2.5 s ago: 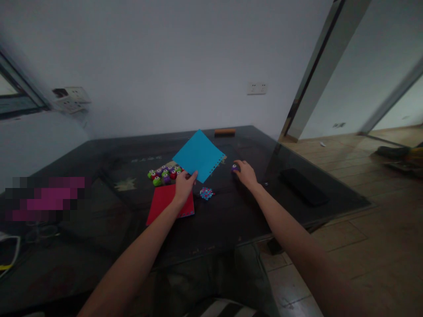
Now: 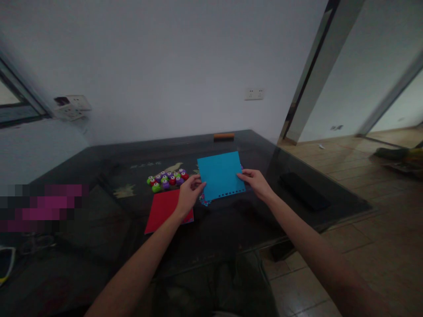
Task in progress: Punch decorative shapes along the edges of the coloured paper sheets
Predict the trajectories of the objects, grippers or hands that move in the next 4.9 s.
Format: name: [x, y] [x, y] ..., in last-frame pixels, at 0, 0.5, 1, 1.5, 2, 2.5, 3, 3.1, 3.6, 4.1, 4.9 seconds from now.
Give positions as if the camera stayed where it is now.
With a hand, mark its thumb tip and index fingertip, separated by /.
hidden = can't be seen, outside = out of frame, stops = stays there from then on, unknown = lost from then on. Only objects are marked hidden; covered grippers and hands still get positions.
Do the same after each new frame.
blue paper sheet with punched edge: [221, 175] [234, 178] [246, 192] stops
left hand: [206, 183]/[203, 178] [217, 183]/[216, 180] [230, 202]/[233, 196] [234, 204]/[236, 198] [235, 204]/[236, 196] [235, 205]/[236, 197] [235, 205]/[236, 197] [235, 205]/[236, 197] [236, 206]/[237, 198] [235, 206]/[236, 197] [183, 187]/[187, 186]
right hand: [237, 175]/[236, 176] [246, 176]/[246, 173] [258, 188]/[256, 180] [257, 189]/[254, 185] [257, 191]/[254, 184] [257, 192]/[254, 185] [257, 192]/[254, 185] [257, 192]/[254, 185] [265, 186]/[262, 181] [263, 187]/[261, 182] [259, 182]/[256, 179]

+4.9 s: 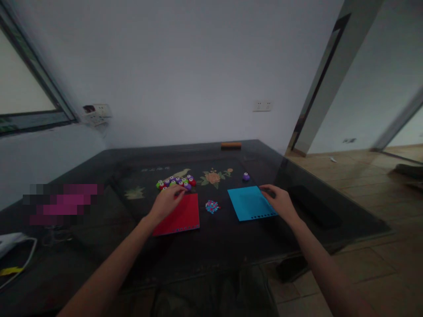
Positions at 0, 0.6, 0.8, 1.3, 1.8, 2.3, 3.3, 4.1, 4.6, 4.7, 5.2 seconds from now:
red paper sheet: [180, 214] [180, 214] [180, 214] [176, 211] [176, 212] [175, 211] [179, 188] [187, 184] [208, 173] stops
left hand: [190, 191]/[194, 191] [171, 202]/[173, 196] [174, 206]/[174, 196] [174, 206]/[174, 193] [174, 206]/[174, 196] [169, 195]/[166, 186] [174, 193]/[174, 200] [181, 197]/[179, 206] [201, 187]/[198, 194] [202, 187]/[199, 194] [198, 189]/[195, 197]
right hand: [265, 191]/[262, 188] [191, 196]/[196, 191] [187, 202]/[193, 192] [189, 201]/[191, 190] [195, 193]/[190, 191] [193, 191]/[191, 190] [196, 183]/[194, 183] [197, 199]/[195, 196] [216, 184]/[213, 185] [217, 183]/[215, 186] [215, 188]/[214, 187]

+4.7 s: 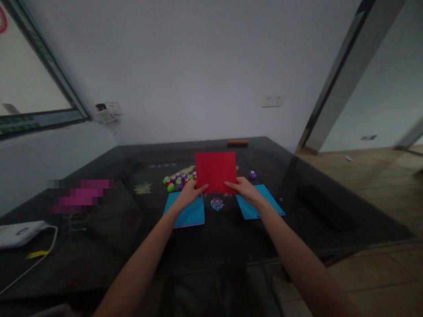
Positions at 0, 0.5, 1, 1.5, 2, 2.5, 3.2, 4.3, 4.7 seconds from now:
red paper sheet: [216, 173] [216, 174] [217, 174] [220, 172] [221, 171] [221, 171] [223, 170] [224, 165] [225, 162]
green craft punch: [171, 187] [171, 187] [171, 187] [171, 186] [172, 185] [171, 185] [192, 183] [210, 188] [210, 187]
left hand: [209, 185]/[205, 192] [205, 186]/[201, 195] [207, 185]/[206, 191] [176, 179]/[178, 178] [175, 187]/[171, 184] [174, 187]/[170, 183] [198, 185]/[197, 181] [212, 191]/[213, 188] [213, 192]/[212, 186]

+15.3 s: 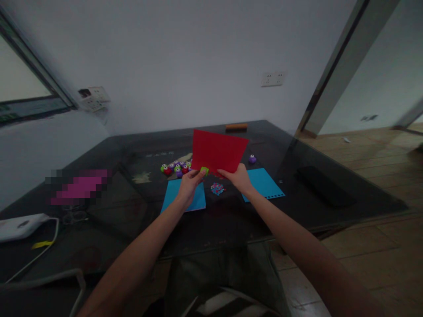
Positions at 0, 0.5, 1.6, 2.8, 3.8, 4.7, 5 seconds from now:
red paper sheet: [219, 153] [219, 152] [229, 165] [229, 165] [234, 158] [236, 156] [236, 151]
green craft punch: [204, 171] [205, 170] [213, 179] [215, 180] [213, 182] [211, 180] [210, 175]
left hand: [206, 171]/[206, 171] [207, 171]/[207, 170] [217, 178]/[218, 177] [219, 180]/[219, 178] [218, 187]/[219, 179] [212, 186]/[217, 176] [212, 180]/[214, 170]
right hand: [218, 170]/[220, 164] [221, 167]/[222, 161] [237, 165]/[237, 157] [237, 166]/[239, 162] [243, 161]/[243, 154] [245, 158]/[246, 151] [246, 155]/[246, 148]

